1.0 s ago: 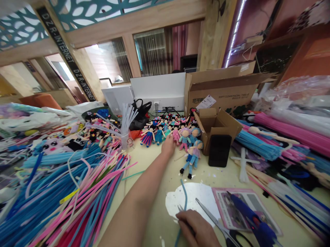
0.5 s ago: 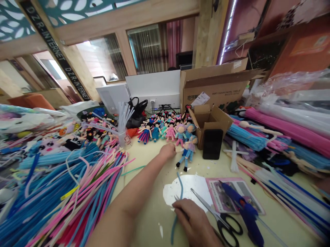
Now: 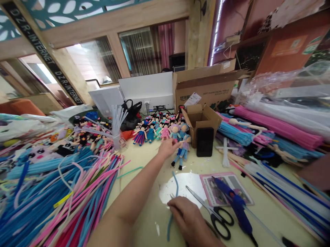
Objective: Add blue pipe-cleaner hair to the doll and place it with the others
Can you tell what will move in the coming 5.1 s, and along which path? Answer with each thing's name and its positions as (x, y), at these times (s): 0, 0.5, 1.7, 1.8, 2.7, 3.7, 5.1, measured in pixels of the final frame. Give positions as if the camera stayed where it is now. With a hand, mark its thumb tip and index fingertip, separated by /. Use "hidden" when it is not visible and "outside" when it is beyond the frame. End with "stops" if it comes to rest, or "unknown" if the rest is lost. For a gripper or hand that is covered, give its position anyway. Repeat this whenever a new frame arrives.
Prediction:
pipe-cleaner doll with light blue hair and pink top: (185, 144) (182, 145) (155, 128) (154, 129) (156, 133) stops
pipe-cleaner doll with blue outfit and black shoes: (180, 155) (177, 157) (165, 135) stops
left hand: (179, 144)/(174, 145) (179, 152)/(178, 148) (157, 133)/(155, 133) (156, 136)/(153, 136) (168, 142)/(164, 142) (162, 159)/(161, 160) unknown
right hand: (173, 208)/(168, 209) (173, 209)/(168, 210) (172, 209)/(168, 210) (172, 209)/(168, 211) (171, 209)/(168, 211) (175, 200)/(170, 200) outside

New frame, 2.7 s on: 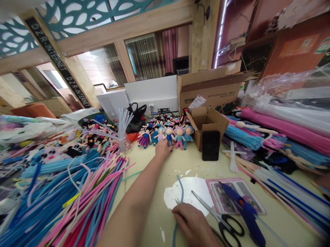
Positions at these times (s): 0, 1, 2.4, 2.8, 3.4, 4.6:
white cross-shaped pipe-cleaner doll frame: (233, 156) (233, 156) (233, 156) (233, 156) (232, 163) outside
left hand: (172, 145)/(168, 145) (166, 162)/(165, 163) unknown
right hand: (177, 214)/(173, 216) (180, 205)/(175, 205) outside (232, 167)/(230, 161) (237, 167)/(234, 165) outside

